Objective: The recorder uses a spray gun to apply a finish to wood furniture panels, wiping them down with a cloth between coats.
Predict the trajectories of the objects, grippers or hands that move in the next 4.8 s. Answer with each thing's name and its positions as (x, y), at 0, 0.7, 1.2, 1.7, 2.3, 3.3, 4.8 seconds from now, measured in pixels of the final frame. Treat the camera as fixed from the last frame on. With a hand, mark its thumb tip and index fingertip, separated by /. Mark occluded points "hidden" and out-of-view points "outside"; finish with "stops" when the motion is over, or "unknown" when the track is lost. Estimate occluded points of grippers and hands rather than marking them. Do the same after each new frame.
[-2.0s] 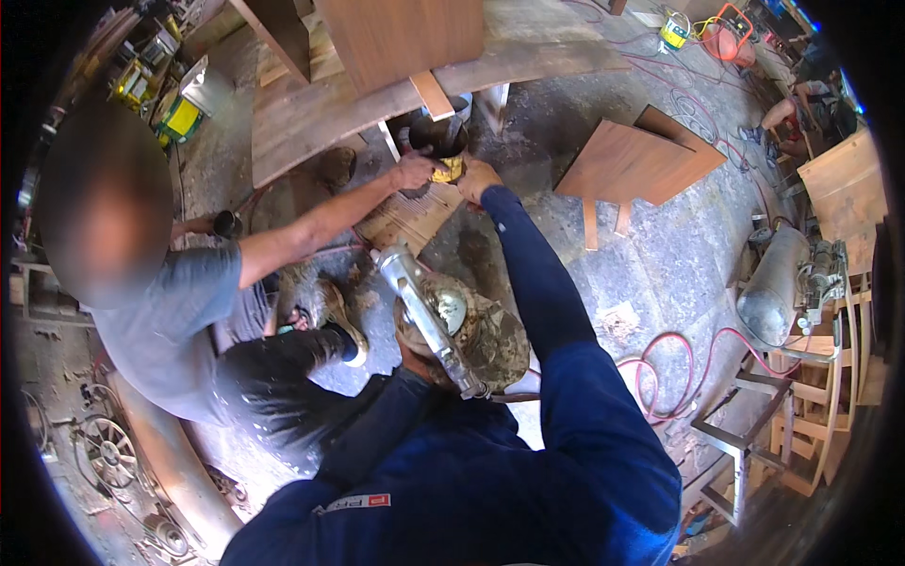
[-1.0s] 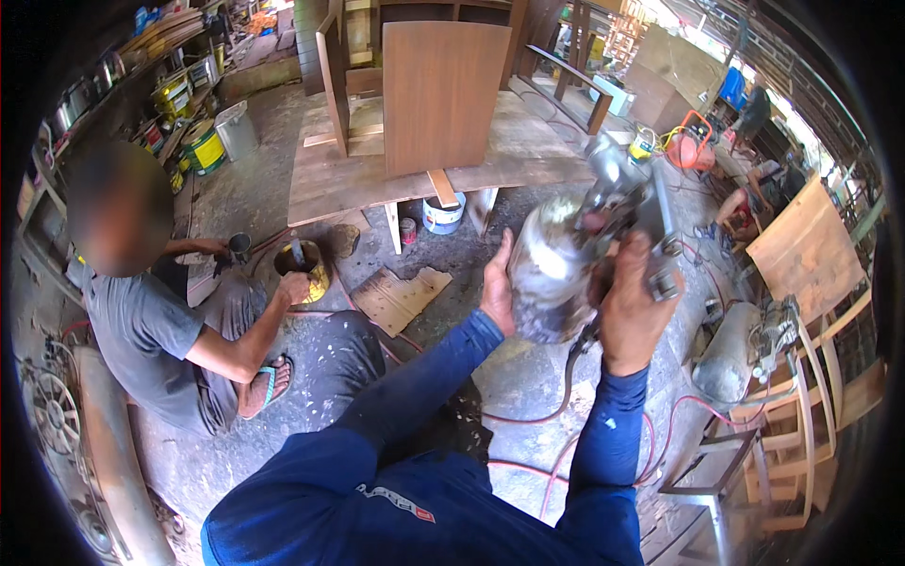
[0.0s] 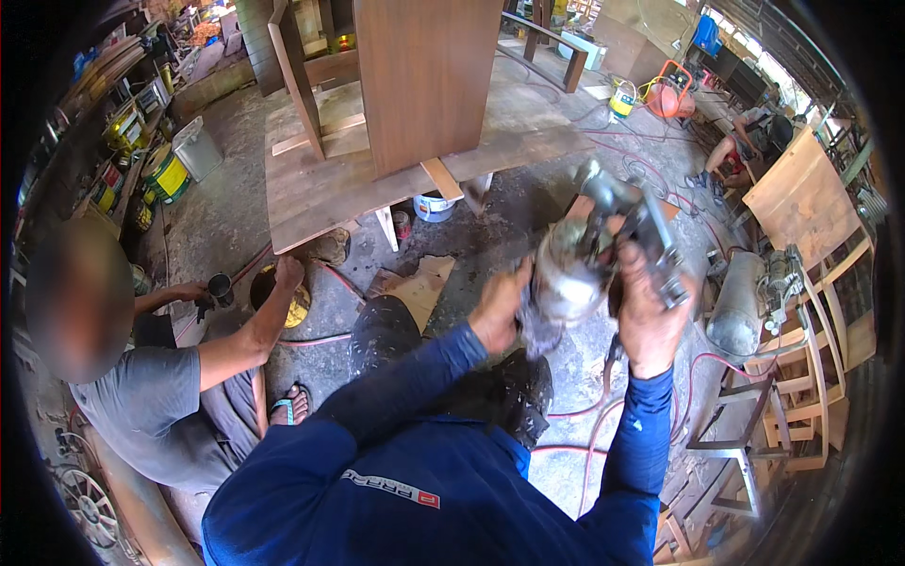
metal spray gun: (601, 255) (613, 230) (625, 174) (547, 299) (575, 209) (542, 278) (611, 221)
stained cloth rag: (537, 328) (544, 308) (526, 249) (521, 374) (509, 300) (520, 362) (561, 294)
left hand: (530, 258)/(554, 266) (543, 243)/(562, 248) (523, 175)/(540, 167) (515, 325)/(536, 324) (502, 228)/(523, 216) (515, 305)/(536, 303) (560, 235)/(574, 241)
right hand: (626, 251)/(621, 242) (642, 224)/(630, 228) (675, 201)/(663, 188) (540, 291)/(577, 280) (584, 219)/(588, 192) (524, 267)/(547, 262) (625, 194)/(623, 213)

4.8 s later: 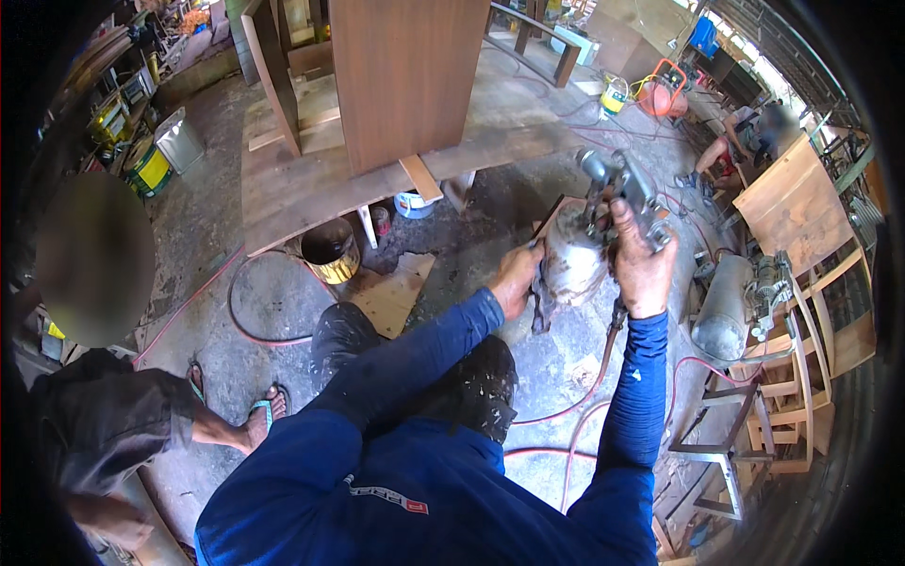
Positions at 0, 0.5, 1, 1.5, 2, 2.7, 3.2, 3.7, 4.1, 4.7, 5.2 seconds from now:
metal spray gun: (597, 229) (564, 273) (551, 304) (579, 409) (564, 445) (558, 439) (552, 434) (552, 452) (555, 429) (559, 426) (548, 442)
stained cloth rag: (542, 301) (515, 341) (498, 377) (386, 194) (310, 173) (408, 169) (382, 189) (231, 207) (245, 183) (265, 177) (273, 177)
brown wood panel with hinge holes and foot strip: (407, 78) (407, 78) (407, 78) (412, 60) (407, 87) (400, 72) (393, 63) (398, 54) stops
brown wood panel with foot strip: (271, 78) (271, 78) (271, 78) (271, 78) (271, 78) (271, 78) (271, 78) (277, 85) (293, 73) (296, 57) (288, 76)
left hand: (542, 240)/(557, 246) (511, 298)/(525, 294) (489, 327)/(502, 323) (438, 175)/(433, 167) (362, 147)/(361, 150) (454, 155)/(451, 156) (421, 172)/(419, 175) (248, 151)/(248, 156) (270, 140)/(271, 135) (310, 145)/(306, 146) (328, 152)/(321, 148)
right hand: (613, 205)/(610, 224) (575, 275)/(577, 279) (559, 321)/(565, 316) (584, 404)/(596, 406) (577, 432)/(578, 438) (565, 430)/(567, 439) (556, 429)/(558, 432) (556, 445)/(558, 450) (555, 414)/(553, 416) (574, 423)/(563, 423) (546, 446)/(554, 445)

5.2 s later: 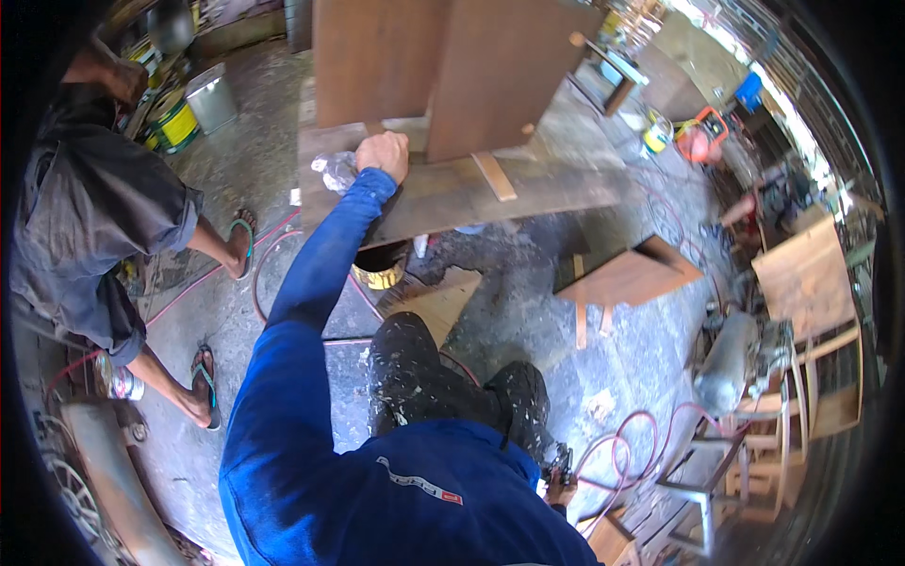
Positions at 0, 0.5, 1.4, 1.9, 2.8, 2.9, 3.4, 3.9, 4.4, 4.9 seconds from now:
metal spray gun: (557, 467) (554, 483) (546, 474) (547, 478) (545, 475) (544, 475) (562, 464) (623, 346) (627, 276) (696, 256)
stained cloth rag: (337, 170) (444, 194) (408, 155) (499, 182) (488, 145) (482, 151) (357, 179) (351, 195) (535, 369) (567, 354)
brown wood panel with hinge holes and foot strip: (506, 74) (489, 91) (522, 99) (522, 88) (550, 49) stops
brown wood panel with foot strip: (375, 59) (366, 52) (366, 52) (366, 52) (366, 52) (366, 52) (374, 55) (418, 88) (411, 63) (411, 63)
left hand: (404, 155)/(396, 149) (522, 185)/(499, 176) (454, 135)/(450, 136) (563, 177)/(544, 167) (530, 134)/(526, 130) (524, 144)/(520, 142) (388, 139)/(386, 143) (412, 178)/(407, 181) (564, 288)/(574, 296) (610, 279)/(609, 264)
right hand: (555, 470)/(562, 470) (557, 482)/(560, 486) (544, 479)/(554, 477) (546, 479)/(555, 478) (543, 466)/(548, 467) (541, 468)/(545, 468) (563, 463)/(563, 461) (638, 354)/(657, 345) (642, 273)/(643, 260) (731, 286)/(727, 267)

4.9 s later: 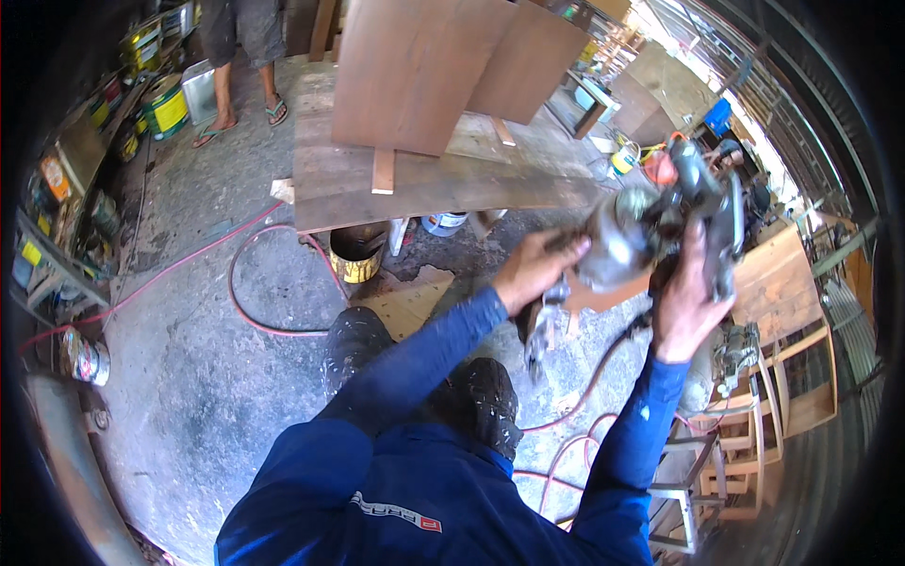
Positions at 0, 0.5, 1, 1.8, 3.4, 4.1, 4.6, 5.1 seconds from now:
metal spray gun: (658, 219) (595, 188) (610, 158) (633, 176) (587, 216) (572, 211) (578, 156) (577, 132)
stained cloth rag: (544, 323) (367, 367) (422, 313) (462, 148) (329, 195) (354, 172) (456, 265) (470, 232)
brown wood panel with foot strip: (413, 74) (413, 74) (413, 74) (413, 74) (389, 54) (417, 46) stops
left hand: (583, 247)/(580, 242) (383, 309)/(386, 310) (461, 276)/(456, 278) (508, 142)/(502, 142) (383, 170)/(369, 166) (407, 159)/(396, 155) (504, 205)/(500, 207) (504, 151)/(516, 158)
right hand: (689, 229)/(685, 221) (600, 163)/(601, 172) (626, 143)/(620, 150) (645, 180)/(645, 183) (587, 217)/(591, 208) (582, 208)/(584, 208) (604, 152)/(604, 151) (598, 125)/(601, 123)

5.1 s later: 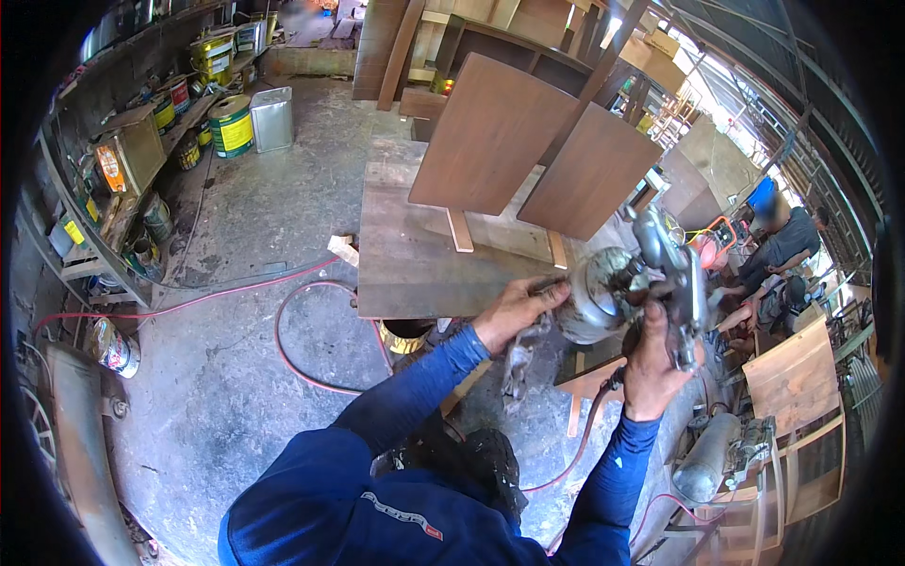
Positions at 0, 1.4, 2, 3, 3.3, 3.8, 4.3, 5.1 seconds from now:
metal spray gun: (632, 286) (568, 335) (588, 329) (611, 300) (570, 341) (583, 337) (627, 293) (549, 282)
stained cloth rag: (522, 357) (492, 419) (505, 410) (540, 371) (514, 424) (513, 427) (532, 368) (467, 377)
left hand: (565, 289)/(573, 288) (526, 351)/(529, 340) (545, 349)/(539, 326) (572, 309)/(566, 311) (541, 360)/(546, 369) (548, 358)/(554, 353) (575, 298)/(575, 293) (496, 301)/(499, 292)
right hand: (652, 301)/(655, 290) (567, 339)/(577, 333) (593, 335)/(601, 330) (624, 291)/(627, 294) (576, 329)/(582, 333) (584, 330)/(591, 331) (648, 283)/(645, 286) (559, 276)/(561, 273)

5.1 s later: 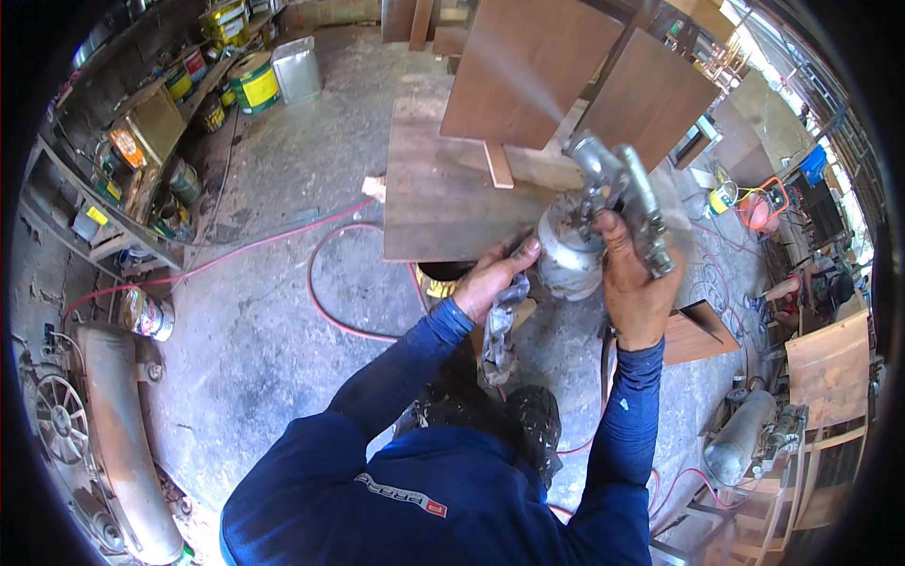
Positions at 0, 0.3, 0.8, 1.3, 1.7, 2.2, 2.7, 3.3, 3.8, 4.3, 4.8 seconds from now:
metal spray gun: (597, 224) (556, 284) (622, 428) (584, 505) (620, 468) (597, 398) (596, 398) (582, 397) (582, 397) (582, 397) hidden
stained cloth rag: (501, 328) (492, 382) (454, 200) (436, 183) (580, 259) (493, 346) (590, 367) hidden hidden hidden hidden
brown wood panel with hinge holes and foot strip: (648, 102) (648, 102) (648, 102) (648, 102) (678, 155) (631, 185) (631, 185) (631, 185) (631, 185) (656, 140) (668, 172)
brown wood panel with foot strip: (526, 71) (526, 71) (533, 66) (519, 58) (557, 107) (557, 107) (557, 107) (557, 107) (493, 72) (445, 113) (421, 132)
left hand: (536, 243)/(540, 233) (520, 306)/(531, 306) (517, 193)/(506, 187) (471, 155)/(474, 141) (626, 256)/(624, 238) (513, 310)/(505, 301) (592, 385)/(601, 367) (557, 243)/(559, 223) (442, 159)/(438, 145) (389, 212)/(407, 198) (375, 233)/(367, 209)
right hand: (609, 216)/(612, 213) (556, 274)/(565, 272) (630, 429)/(635, 430) (590, 504)/(593, 504) (617, 467)/(625, 469) (598, 408)/(605, 402) (594, 411)/(597, 408) (604, 439)/(615, 428) (608, 211)/(619, 202) (598, 226)/(598, 229) (590, 266)/(602, 263)

